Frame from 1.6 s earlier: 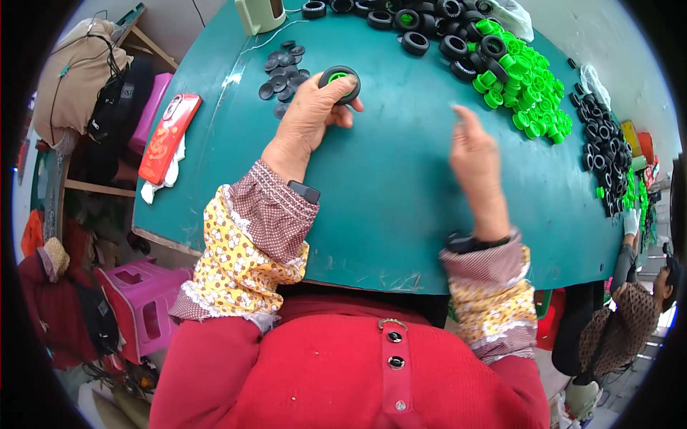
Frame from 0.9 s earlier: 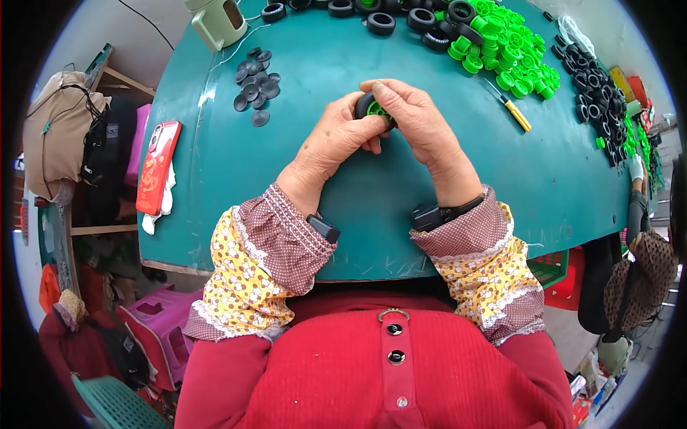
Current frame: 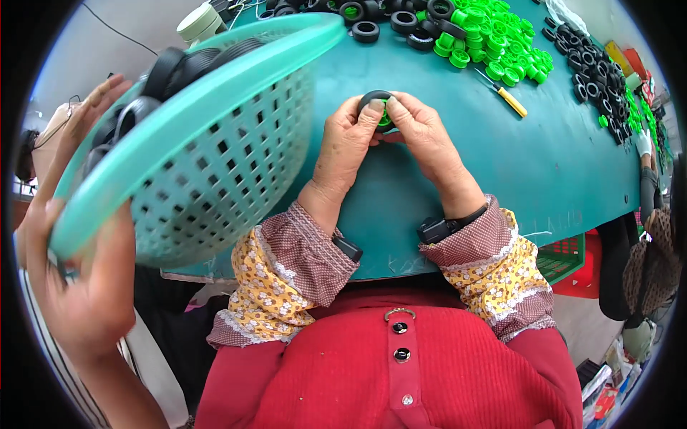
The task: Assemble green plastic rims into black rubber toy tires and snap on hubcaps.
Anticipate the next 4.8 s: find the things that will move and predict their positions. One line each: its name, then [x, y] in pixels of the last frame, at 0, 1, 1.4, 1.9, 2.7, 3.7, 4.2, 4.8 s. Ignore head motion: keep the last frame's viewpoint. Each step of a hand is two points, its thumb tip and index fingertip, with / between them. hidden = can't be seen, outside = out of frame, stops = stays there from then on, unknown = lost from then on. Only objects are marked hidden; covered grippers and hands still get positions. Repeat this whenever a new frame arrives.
black toy tire with green rim fitted: [379, 112] [432, 172] [432, 167] [429, 137] [436, 145] [383, 95] [324, 176] [363, 130]
left hand: [378, 103]/[384, 102] [442, 181]/[435, 168] [425, 157]/[440, 155] [409, 125]/[427, 127] [421, 135]/[436, 142] [378, 91]/[369, 88] [319, 177]/[311, 166] [356, 125]/[349, 116]
right hand: [387, 103]/[376, 101] [456, 152]/[432, 155] [422, 192]/[430, 142] [443, 138]/[440, 121] [456, 127]/[436, 123] [394, 114]/[432, 63] [404, 115]/[435, 65] [407, 110]/[435, 66]

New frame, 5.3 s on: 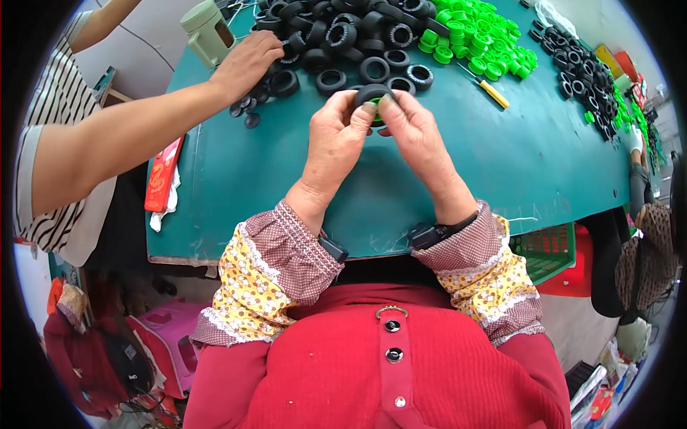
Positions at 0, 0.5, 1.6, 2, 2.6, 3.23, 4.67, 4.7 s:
black toy tire with green rim fitted: [374, 105] [394, 111] [443, 129] [440, 126] [443, 124] [428, 124] [436, 124] [449, 126]
left hand: [374, 103]/[373, 96] [389, 104]/[394, 106] [437, 129]/[441, 117] [433, 122]/[438, 111] [425, 115]/[423, 108] [412, 113]/[418, 112] [428, 125]/[426, 115] [432, 130]/[429, 119]
right hand: [383, 99]/[374, 99] [412, 86]/[393, 96] [454, 148]/[461, 118] [433, 152]/[452, 109] [465, 114]/[430, 130] [460, 108]/[425, 123] [454, 126]/[448, 119] [463, 128]/[457, 121]

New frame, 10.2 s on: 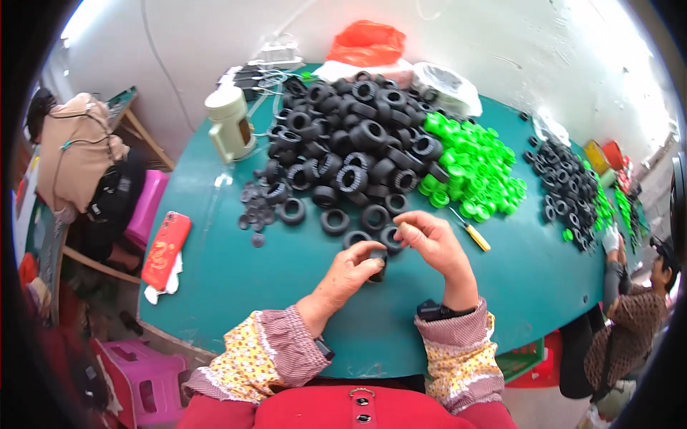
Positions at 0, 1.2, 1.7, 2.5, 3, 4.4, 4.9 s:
black toy tire with white lettering: [376, 264] [379, 266] [372, 271] [381, 269] [334, 262] [326, 264] [326, 259]
left hand: [379, 263]/[386, 250] [375, 258]/[387, 255] [369, 263]/[380, 260] [382, 261]/[390, 256] [334, 251]/[343, 249] [330, 259]/[338, 249] [329, 259]/[337, 245]
right hand: [402, 228]/[395, 222] [572, 399]/[586, 389] [585, 396]/[616, 379] unknown

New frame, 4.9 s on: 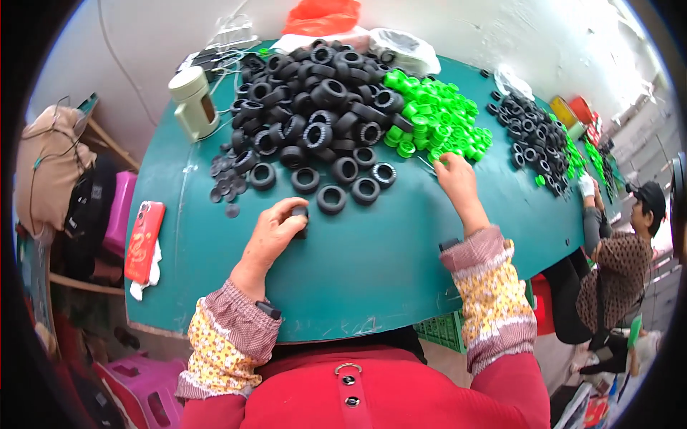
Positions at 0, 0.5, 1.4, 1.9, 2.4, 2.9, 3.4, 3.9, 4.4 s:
green plastic rim: hidden [425, 163] [318, 214] [300, 226] [295, 225] [290, 227] [294, 226] [294, 220] [308, 215]
left hand: [302, 220]/[309, 206] [301, 218]/[310, 206] [285, 200]/[309, 197] [310, 224]/[310, 209] [304, 224]/[302, 210] [288, 219]/[290, 210] [290, 220]/[291, 206] [283, 213]/[291, 200] [306, 217]/[304, 195]
right hand: [434, 162]/[443, 160] [419, 164]/[423, 175] [320, 210]/[319, 198] [306, 227]/[302, 216] [301, 224]/[311, 194] [295, 227]/[293, 199] [300, 226]/[297, 197] [297, 226]/[294, 195] [310, 222]/[310, 190]

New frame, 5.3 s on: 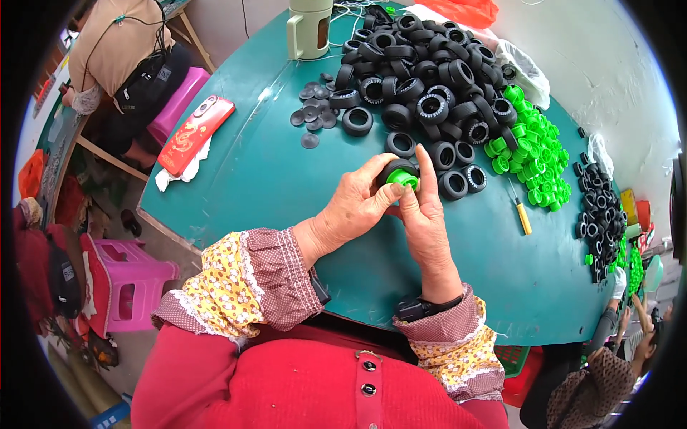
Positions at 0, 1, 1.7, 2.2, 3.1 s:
black toy tire with white lettering: [399, 177] [402, 175] [387, 171] [381, 178] [408, 192]
green plastic rim: [403, 181] [407, 179] [383, 178] [376, 182] [404, 201]
left hand: [403, 187]/[402, 164] [407, 181]/[410, 165] [390, 185]/[387, 166] [383, 188]/[378, 178] [410, 214]/[404, 185]
right hand: [402, 184]/[418, 147] [412, 182]/[409, 168] [396, 182]/[395, 172] [382, 185]/[391, 183] [409, 203]/[418, 192]

